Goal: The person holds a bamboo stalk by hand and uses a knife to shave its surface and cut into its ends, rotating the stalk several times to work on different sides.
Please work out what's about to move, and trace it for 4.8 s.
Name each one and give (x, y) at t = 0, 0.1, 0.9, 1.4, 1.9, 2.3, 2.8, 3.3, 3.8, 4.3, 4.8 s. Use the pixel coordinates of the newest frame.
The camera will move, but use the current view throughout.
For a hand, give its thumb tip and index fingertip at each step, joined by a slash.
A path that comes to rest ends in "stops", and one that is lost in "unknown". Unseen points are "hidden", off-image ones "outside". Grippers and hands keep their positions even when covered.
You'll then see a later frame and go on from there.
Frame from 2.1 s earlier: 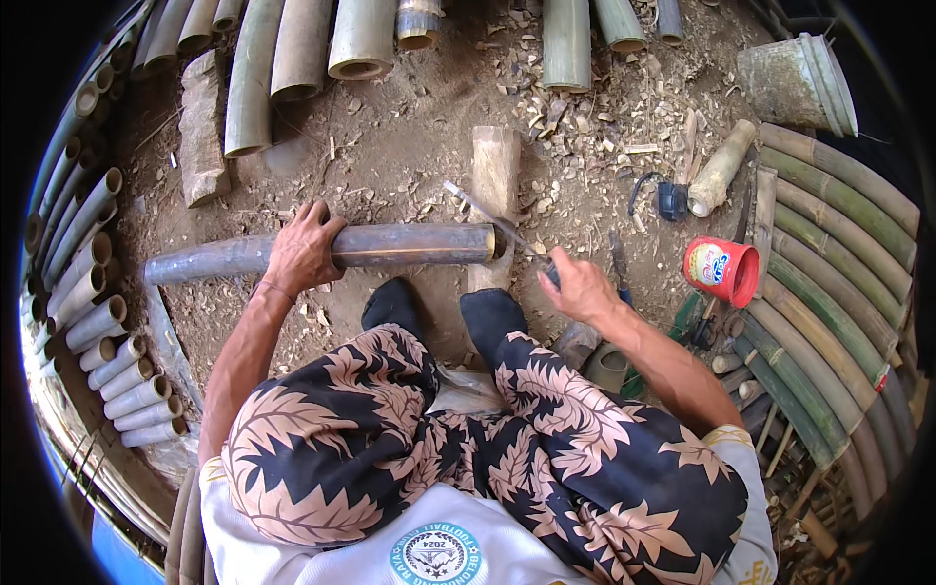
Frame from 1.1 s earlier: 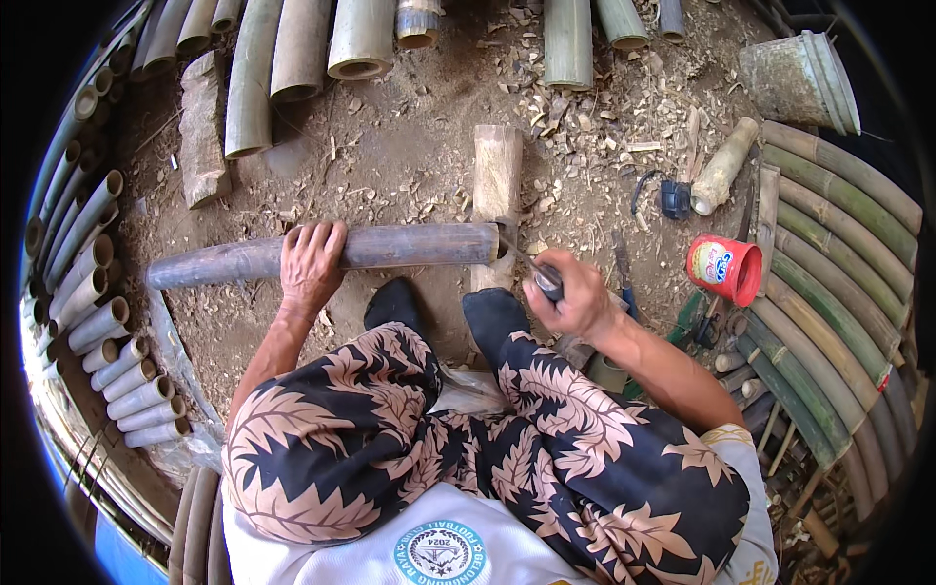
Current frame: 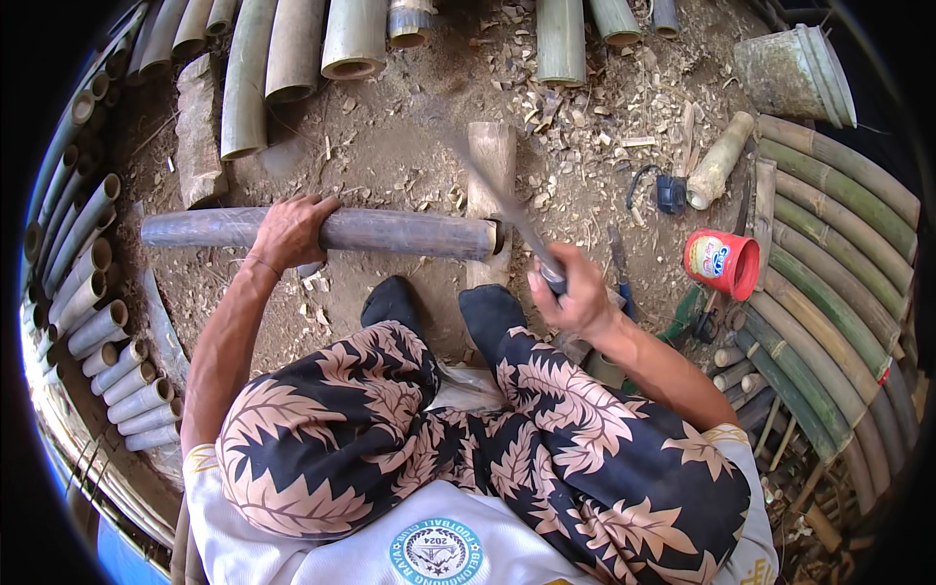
dark bamboo stalk: (319, 228) (317, 227) (317, 233) (316, 234) (317, 241) (318, 241) (236, 132) (316, 231) (318, 233) stops
long knife with dark handle: (505, 208) (499, 219) (486, 217) (464, 168) (463, 166) (477, 176) (585, 177) (551, 188) (475, 207) (486, 162) (490, 216)
left hand: (316, 251)/(333, 208) (314, 248)/(331, 206) (312, 235)/(326, 206) (315, 238)/(326, 208) (319, 255)/(322, 217) (317, 256)/(322, 218) (246, 167)/(226, 144) (212, 206)/(220, 219) (368, 260)/(366, 214) (359, 254)/(365, 216) (364, 253)/(369, 213)
right hand: (530, 275)/(547, 261) (533, 269)/(550, 262) (523, 268)/(542, 257) (506, 256)/(523, 241) (514, 265)/(528, 242) (514, 266)/(531, 248) (577, 244)/(591, 247) (562, 262)/(575, 253) (524, 275)/(536, 249) (518, 270)/(536, 250) (525, 265)/(541, 254)

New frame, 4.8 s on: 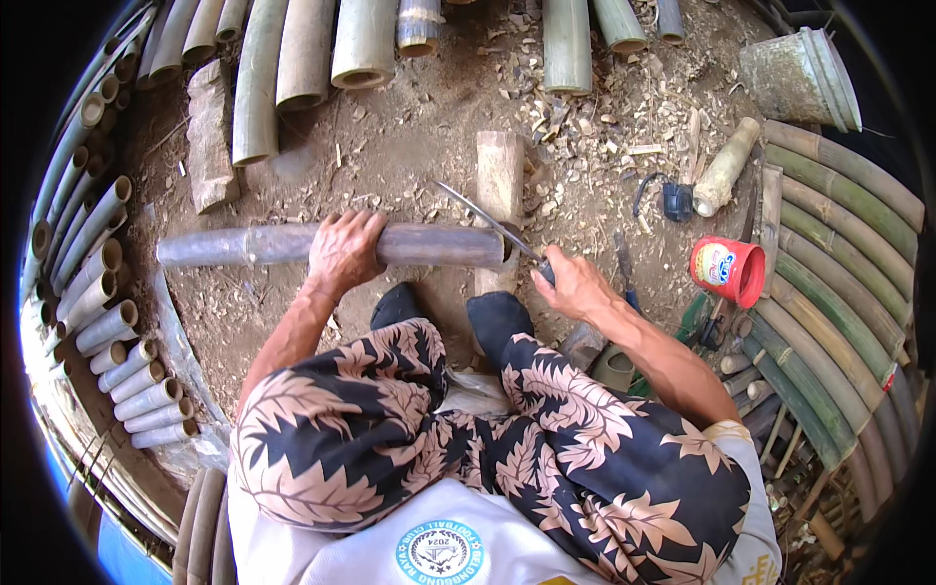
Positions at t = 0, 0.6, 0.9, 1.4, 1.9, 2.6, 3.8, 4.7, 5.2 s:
long knife with dark handle: (497, 228) (506, 233) (483, 204) (520, 191) (505, 233) (521, 253) (518, 254) (513, 237) (509, 241)
left hand: (374, 262)/(379, 223) (355, 271)/(381, 218) (354, 253)/(379, 216) (358, 251)/(376, 217) (366, 242)/(379, 217) (364, 241)/(378, 217) (348, 232)/(361, 208) (345, 238)/(360, 204) (339, 248)/(352, 214)
right hand: (531, 277)/(547, 266) (539, 284)/(550, 269) (528, 287)/(542, 261) (531, 287)/(545, 263) (537, 282)/(552, 270) (539, 282)/(557, 271) (544, 289)/(555, 272) (550, 287)/(567, 277) (546, 287)/(559, 271)

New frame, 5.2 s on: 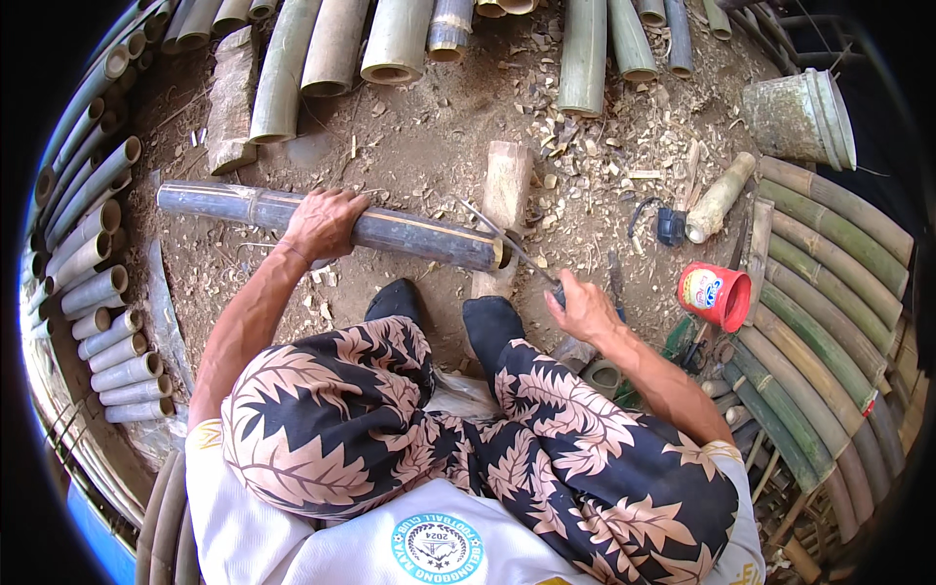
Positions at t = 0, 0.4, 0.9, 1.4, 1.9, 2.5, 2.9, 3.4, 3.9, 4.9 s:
long knife with dark handle: (512, 244) (509, 239) (498, 210) (504, 218) (521, 169) (522, 246) (522, 237) (513, 202) (565, 177) (540, 272)
left hand: (343, 238)/(360, 205) (349, 233)/(361, 205) (352, 231)/(362, 207) (347, 252)/(363, 206) (349, 251)/(357, 221) (356, 244)/(367, 211) stops

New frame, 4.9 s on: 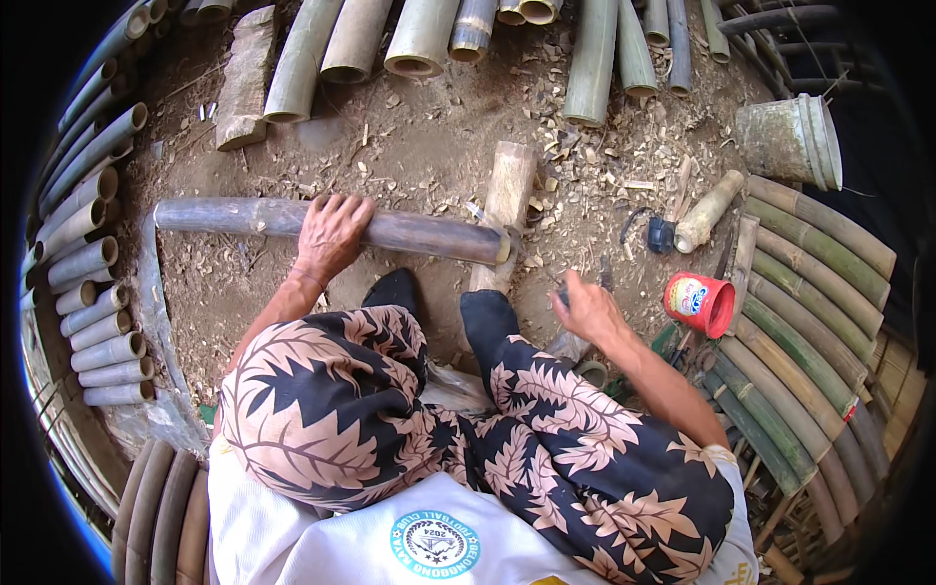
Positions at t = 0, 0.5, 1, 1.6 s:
dark bamboo stalk: (333, 222) (327, 224) (497, 227) (561, 292)
long knife with dark handle: (538, 268) (608, 271) (635, 297) (577, 264)
left hand: (360, 227)/(371, 200) (253, 235)/(257, 198) (425, 309)/(424, 225) (506, 425)/(484, 352)
right hand: (554, 294)/(570, 279) (595, 327)/(604, 321) (599, 344)/(610, 341) (566, 306)/(580, 308)

